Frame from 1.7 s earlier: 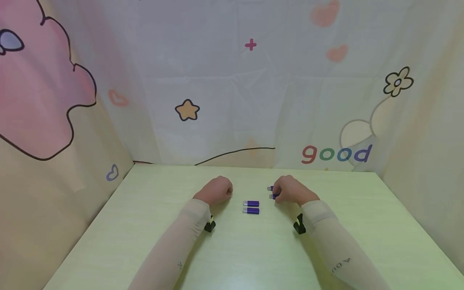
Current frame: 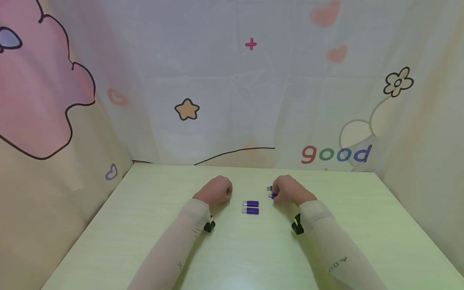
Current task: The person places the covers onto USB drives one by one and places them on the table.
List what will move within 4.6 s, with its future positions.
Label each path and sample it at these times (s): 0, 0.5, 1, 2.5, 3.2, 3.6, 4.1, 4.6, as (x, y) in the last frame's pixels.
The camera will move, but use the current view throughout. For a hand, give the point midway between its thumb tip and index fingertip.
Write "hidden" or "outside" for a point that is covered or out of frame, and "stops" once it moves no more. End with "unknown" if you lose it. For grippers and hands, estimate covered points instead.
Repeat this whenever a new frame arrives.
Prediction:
purple USB drive: (274, 196) (274, 196) (273, 194) (260, 204) (258, 205) stops
clear plastic USB cap: hidden hidden (228, 192) (242, 205) (244, 206) stops
left hand: (230, 193) (229, 193) (230, 191) (243, 202) (246, 203) stops
right hand: (272, 196) (271, 195) (270, 194) (259, 203) (257, 205) stops

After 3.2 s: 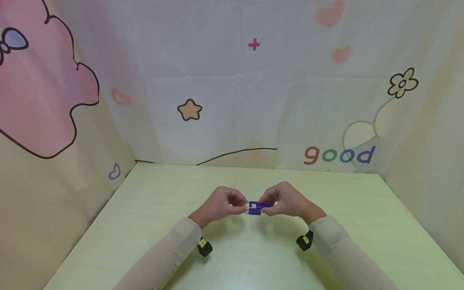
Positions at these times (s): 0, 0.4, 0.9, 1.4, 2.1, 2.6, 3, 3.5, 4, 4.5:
purple USB drive: (260, 205) (259, 205) (258, 205) (258, 205) (257, 206) (256, 203) (256, 196) stops
clear plastic USB cap: (246, 206) (248, 206) (249, 206) (249, 205) (249, 206) (248, 203) (249, 196) stops
left hand: (248, 204) (250, 204) (250, 205) (250, 204) (250, 204) (249, 201) (250, 195) stops
right hand: (260, 206) (260, 206) (258, 206) (256, 205) (254, 205) (251, 203) (254, 196) stops

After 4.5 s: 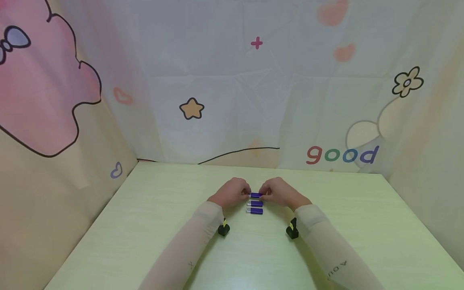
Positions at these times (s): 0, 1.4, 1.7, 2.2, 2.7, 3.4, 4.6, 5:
left hand: (250, 192) (249, 192) (245, 187) (237, 185) stops
right hand: (258, 194) (260, 193) (265, 186) (270, 186) (273, 187) (273, 190) stops

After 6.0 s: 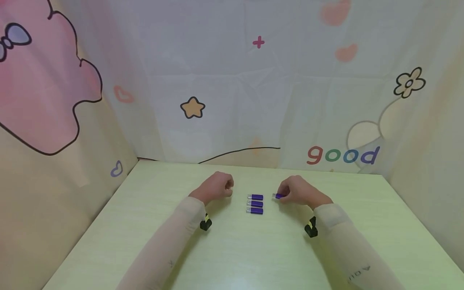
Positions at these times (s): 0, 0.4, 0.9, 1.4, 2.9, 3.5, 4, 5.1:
purple USB drive: (279, 196) (273, 199) (269, 203) (266, 203) (261, 205) (261, 205) (261, 203) (258, 191)
clear plastic USB cap: (231, 188) (237, 192) (243, 198) (247, 200) (250, 205) (253, 204) (254, 204) (251, 191)
left hand: (232, 187) (238, 191) (244, 196) (247, 198) (252, 203) (254, 203) (255, 202) (253, 189)
right hand: (276, 196) (271, 199) (267, 202) (264, 202) (260, 205) (259, 204) (258, 203) (255, 190)

